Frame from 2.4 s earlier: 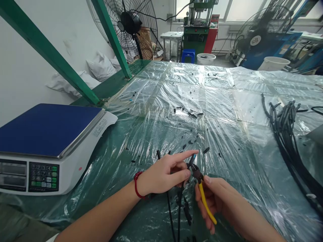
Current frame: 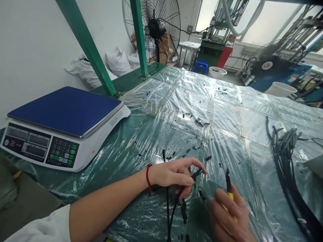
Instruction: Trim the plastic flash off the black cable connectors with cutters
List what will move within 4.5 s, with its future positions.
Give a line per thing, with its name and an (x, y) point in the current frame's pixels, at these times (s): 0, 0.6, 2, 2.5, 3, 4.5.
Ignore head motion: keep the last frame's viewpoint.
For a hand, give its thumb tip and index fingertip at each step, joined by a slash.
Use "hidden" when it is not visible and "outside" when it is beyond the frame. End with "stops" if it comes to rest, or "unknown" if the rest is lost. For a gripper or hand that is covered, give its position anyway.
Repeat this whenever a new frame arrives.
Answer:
yellow-handled cutters: (229, 188) (202, 179) (195, 181) (191, 183) (194, 185) (194, 185)
black cable with blue-tipped connector: (194, 176) (195, 166) (195, 170) (189, 170) (193, 171) (192, 172)
left hand: (197, 184)/(208, 178) (198, 173)/(201, 161) (198, 162)/(199, 165) (196, 164)/(193, 167) (197, 161)/(189, 165) (199, 165)/(191, 167)
right hand: (227, 182)/(216, 217) (208, 176)/(191, 191) (201, 179)/(181, 193) (196, 181)/(180, 194) (201, 184)/(181, 197) (200, 184)/(183, 201)

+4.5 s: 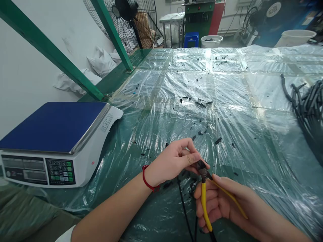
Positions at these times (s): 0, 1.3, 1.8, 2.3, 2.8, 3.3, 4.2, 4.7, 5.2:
yellow-handled cutters: (204, 177) (207, 178) (211, 176) (213, 177) (208, 179) (209, 180) (215, 178) (216, 177) (213, 179)
black cable with blue-tipped connector: (198, 165) (201, 165) (204, 164) (205, 163) (202, 164) (203, 164) (204, 162) (204, 160) (205, 163)
left hand: (205, 155)/(197, 159) (204, 153)/(196, 158) (205, 154)/(195, 158) (205, 157)/(201, 162) (199, 154)/(189, 166) stops
right hand: (211, 174)/(194, 197) (212, 172)/(208, 205) (207, 180)/(214, 199) (208, 183)/(216, 197) (211, 178)/(210, 205) (212, 176)/(204, 197) (212, 182)/(222, 205) (213, 182)/(219, 197) (217, 177)/(217, 205)

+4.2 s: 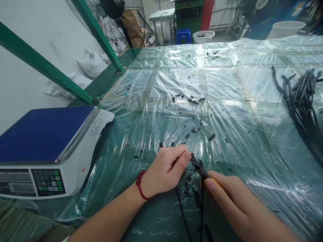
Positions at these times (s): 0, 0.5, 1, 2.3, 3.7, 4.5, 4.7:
yellow-handled cutters: (207, 177) (209, 176) (204, 179) (210, 175) (201, 181) stops
right hand: (203, 183)/(215, 204) (205, 182)/(213, 197) (208, 177)/(209, 206) (207, 180)/(210, 188) (212, 175)/(192, 210) (208, 176)/(197, 207) (207, 181)/(206, 201)

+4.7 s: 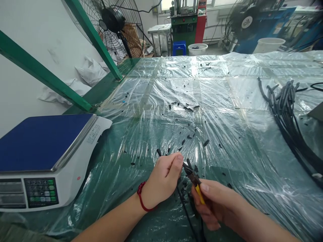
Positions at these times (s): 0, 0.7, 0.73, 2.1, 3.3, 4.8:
right hand: (201, 185)/(201, 206) (194, 180)/(198, 207) (194, 181)/(201, 209) (196, 181)/(189, 204) (196, 188)/(188, 197) (199, 186)/(195, 188)

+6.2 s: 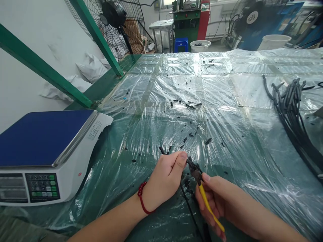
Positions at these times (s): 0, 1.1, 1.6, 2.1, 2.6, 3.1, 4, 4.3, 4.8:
yellow-handled cutters: (199, 181) (199, 181) (200, 182) (198, 182) (198, 181) (198, 183) (201, 186) (201, 185) (202, 188)
left hand: (186, 154)/(178, 174) (186, 154)/(179, 173) (187, 154)/(179, 175) (188, 156)/(180, 177) (188, 156)/(179, 175) (188, 154)/(176, 174) (191, 169)/(199, 173) (189, 170)/(198, 174) (188, 170)/(198, 175)
right hand: (205, 171)/(200, 210) (202, 177)/(199, 210) (205, 178)/(191, 208) (204, 180)/(192, 211) (196, 181)/(196, 206) (198, 178)/(204, 214) (209, 177)/(196, 221) (207, 176)/(198, 221) (204, 183)/(208, 228)

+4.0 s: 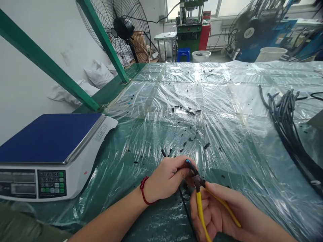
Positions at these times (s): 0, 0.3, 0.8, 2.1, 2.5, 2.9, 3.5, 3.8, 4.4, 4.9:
yellow-handled cutters: (198, 186) (199, 185) (200, 188) (199, 194) (199, 197) (201, 196) (200, 194) (202, 193) (200, 189) (201, 195)
black cable with blue-tipped connector: (192, 167) (193, 168) (193, 170) (192, 177) (192, 179) (193, 179) (193, 177) (192, 173) (191, 170) (193, 175)
left hand: (189, 171)/(197, 174) (188, 171)/(197, 175) (187, 171)/(196, 176) (189, 174)/(194, 178) (190, 178)/(196, 180) (192, 178)/(197, 183) (189, 175)/(197, 180) (189, 175)/(195, 179) (190, 173)/(195, 178) (192, 177)/(196, 181)
right hand: (206, 177)/(193, 217) (204, 177)/(195, 218) (201, 183)/(204, 224) (204, 210)/(191, 227) (214, 210)/(196, 227) (221, 226)/(197, 227) (206, 221)/(194, 220) (208, 208)/(202, 224) (205, 183)/(203, 224) (206, 194)/(199, 227)

